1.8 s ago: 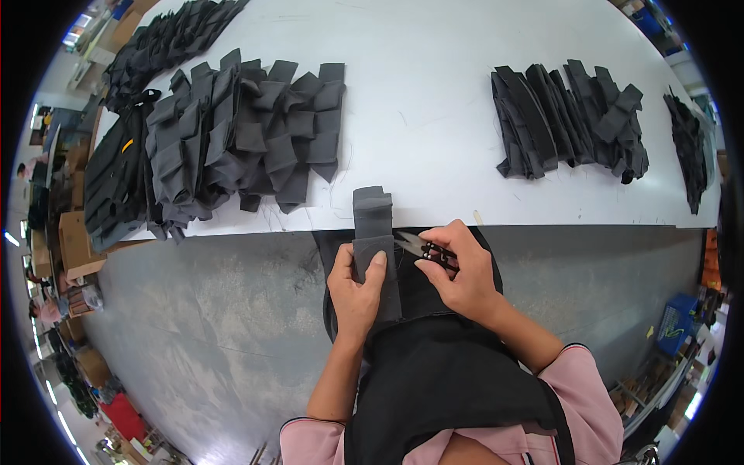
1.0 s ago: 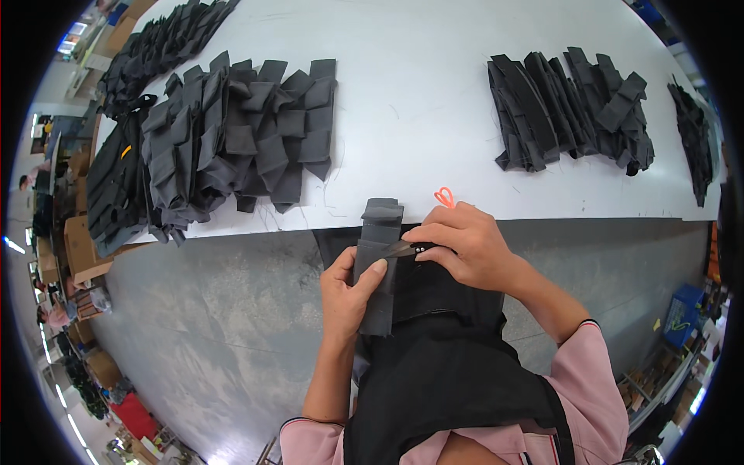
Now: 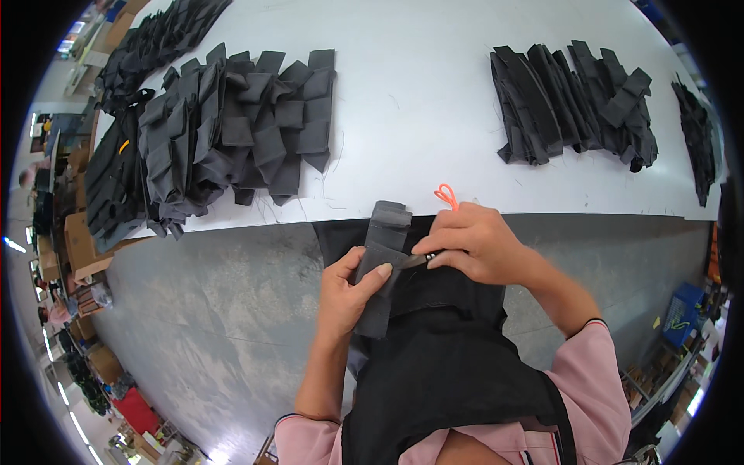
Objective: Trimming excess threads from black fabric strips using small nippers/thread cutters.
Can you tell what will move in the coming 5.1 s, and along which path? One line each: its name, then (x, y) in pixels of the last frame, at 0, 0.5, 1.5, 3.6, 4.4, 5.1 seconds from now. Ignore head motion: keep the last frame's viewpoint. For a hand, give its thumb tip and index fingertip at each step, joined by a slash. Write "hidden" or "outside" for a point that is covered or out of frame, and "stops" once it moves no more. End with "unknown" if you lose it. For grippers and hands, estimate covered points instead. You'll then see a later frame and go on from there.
thread snips with orange cord: (423, 258) (403, 258) (416, 261) (416, 279) (412, 281) (424, 274)
dark fabric strip with loops: (381, 265) (380, 253) (399, 277) (386, 271) stops
left hand: (390, 268)/(387, 264) (394, 260)/(387, 253) (380, 250)/(390, 251) (370, 244)/(376, 245) stops
right hand: (434, 260)/(424, 248) (414, 265)/(405, 241) (407, 260)/(397, 245) (422, 286)/(419, 268) (415, 289)/(416, 274) (420, 284)/(424, 266)

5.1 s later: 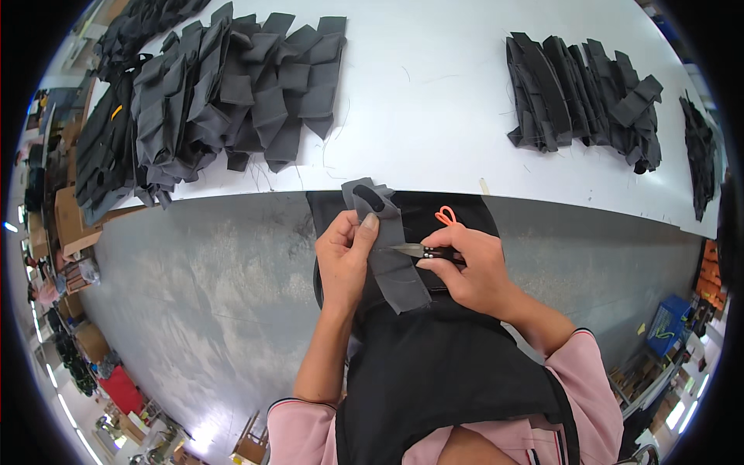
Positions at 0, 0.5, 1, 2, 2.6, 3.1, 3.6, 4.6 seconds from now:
thread snips with orange cord: (427, 252) (414, 272) (422, 271) (426, 239) (444, 277) (442, 268) (501, 212) (566, 129)
dark fabric strip with loops: (386, 244) (380, 231) (377, 230) (373, 234) (368, 226) (368, 220) (316, 200) hidden
small stack of dark fabric strips: (532, 95) (532, 95) (532, 95) (532, 95) (532, 95) (532, 95) (532, 95) (517, 108)
left hand: (372, 216)/(379, 218) (366, 215)/(367, 218) (361, 215)/(363, 215) (347, 212)/(349, 219) (337, 210)/(342, 194) (337, 203)/(342, 187) (285, 181)/(290, 166) (497, 137)/(492, 107)
right hand: (422, 263)/(428, 244) (412, 283)/(415, 265) (417, 278)/(419, 264) (414, 253)/(421, 230) (439, 289)/(437, 268) (433, 279)/(432, 261) (480, 215)/(479, 204) (533, 113)/(551, 100)

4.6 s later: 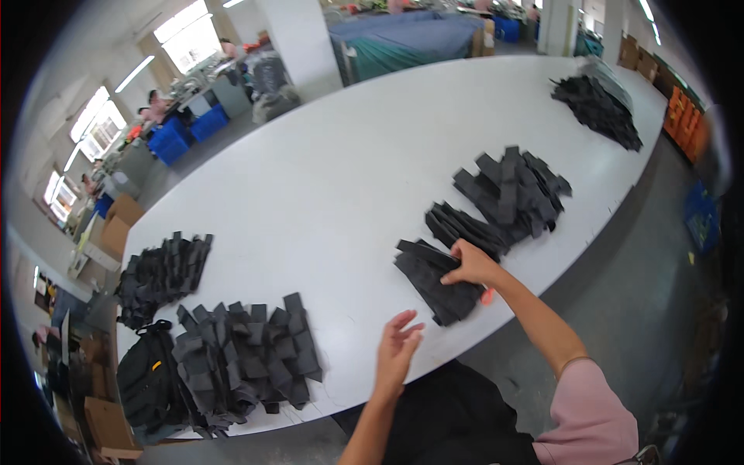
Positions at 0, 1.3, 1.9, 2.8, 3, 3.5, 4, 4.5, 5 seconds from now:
thread snips with orange cord: (474, 270) (442, 292) (398, 350) (400, 385) (399, 386) (402, 383) (403, 400) (405, 404) (407, 405)
dark fabric strip with loops: (432, 282) (350, 352) (381, 353) (388, 396) (388, 396) (389, 401) (388, 419) stops
dark fabric strip with loops: (448, 270) (446, 306) stops
small stack of dark fabric strips: (432, 288) (427, 271) stops
left hand: (415, 333)/(406, 313) (359, 353)/(332, 339) (373, 374)/(370, 357) (363, 380)/(381, 387) (365, 381)/(383, 391) (363, 383)/(381, 392) (371, 389)/(388, 397) stops
right hand: (444, 283)/(453, 258) (425, 299)/(428, 302) (404, 353)/(400, 344) (409, 387)/(394, 374) (407, 391)/(395, 377) (409, 386)/(396, 377) (415, 398)/(406, 394) (423, 402)/(410, 398) (426, 403)/(406, 400)

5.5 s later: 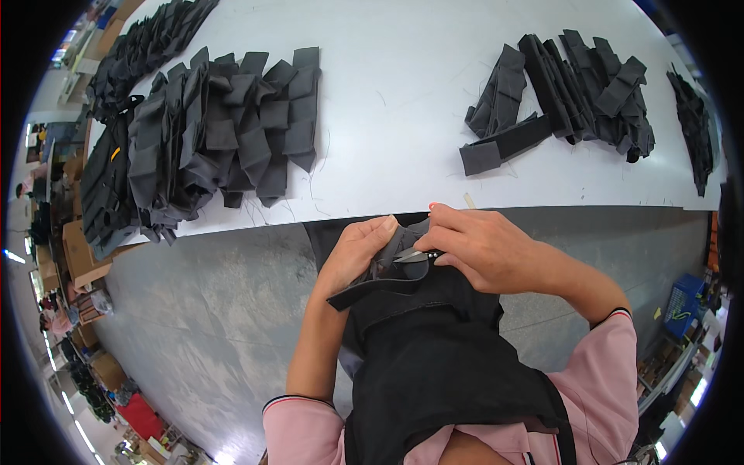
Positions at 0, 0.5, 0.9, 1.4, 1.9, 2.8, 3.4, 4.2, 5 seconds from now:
thread snips with orange cord: (423, 256) (423, 258) (421, 263) (433, 254) (442, 259) (410, 242) (410, 240) (410, 248) (416, 277)
dark fabric strip with loops: (385, 267) (387, 270) (388, 274) (394, 274) (407, 224) (363, 213) (370, 208) (345, 208) (349, 217)
left hand: (391, 217)/(407, 238) (394, 220)/(407, 242) (402, 225)/(415, 248) (397, 222)/(409, 246) (397, 237)/(380, 199) (394, 246)/(349, 208) (400, 243)/(355, 208) (334, 210)/(352, 179) (324, 215)/(353, 181)
right hand: (445, 261)/(435, 250) (452, 262)/(435, 251) (448, 265)/(431, 254) (453, 258)/(433, 243) (438, 251)/(424, 236) (430, 251)/(418, 232) (436, 255)/(422, 234) (406, 265)/(410, 244) (413, 288)/(409, 271)

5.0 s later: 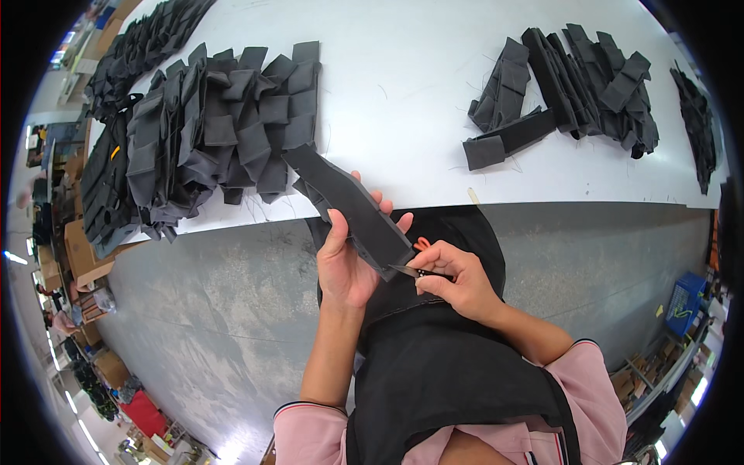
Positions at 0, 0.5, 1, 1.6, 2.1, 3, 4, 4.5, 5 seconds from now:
thread snips with orange cord: (420, 273) (420, 280) (426, 263) (397, 250) (428, 241) (419, 243) (376, 270) (396, 267) (387, 267)
dark fabric strip with loops: (351, 212) (350, 212) (346, 206) (357, 209) (368, 207) (372, 213) (359, 226) (357, 221) (365, 222)
left hand: (325, 210)/(355, 175) (327, 213)/(354, 178) (333, 221)/(369, 191) (342, 224)/(379, 198) (343, 219)/(371, 202) (355, 223)/(381, 213) (364, 234)/(386, 229) (362, 231)/(377, 245) (372, 236)/(391, 235)
right hand: (416, 284)/(412, 267) (413, 284)/(414, 267) (421, 274)/(420, 252) (408, 258)/(405, 243) (429, 251)/(430, 231) (427, 252)/(424, 237) (376, 277)/(373, 258) (390, 277)/(389, 258) (385, 274)/(383, 254)

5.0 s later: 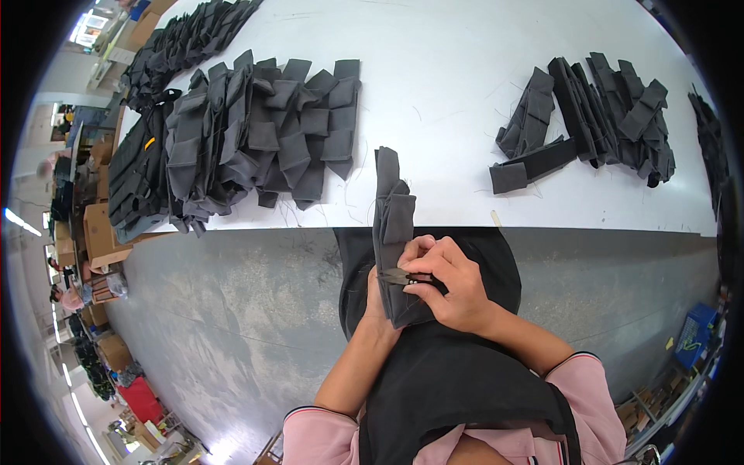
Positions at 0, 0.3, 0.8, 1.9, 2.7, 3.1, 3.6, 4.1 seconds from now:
thread snips with orange cord: (412, 278) (411, 278) (428, 286) (439, 246) (425, 249) (442, 227) (440, 222) (480, 217)
dark fabric strip with loops: (394, 235) (396, 236) (393, 255) (401, 264) (408, 266) (418, 266) (413, 245) (407, 229)
left hand: (400, 249)/(417, 250) (405, 250)/(423, 246) (378, 240)/(403, 220) (393, 250)/(407, 247) (423, 273)/(422, 249) (419, 262)/(422, 231) (424, 259)/(420, 231) (419, 253)/(407, 223)
right hand: (409, 284)/(410, 265) (407, 285)/(410, 270) (405, 301)/(403, 284) (443, 252)/(441, 234) (434, 256)/(428, 239) (436, 232)/(439, 200) (439, 228)/(431, 214) (472, 222)/(478, 200)

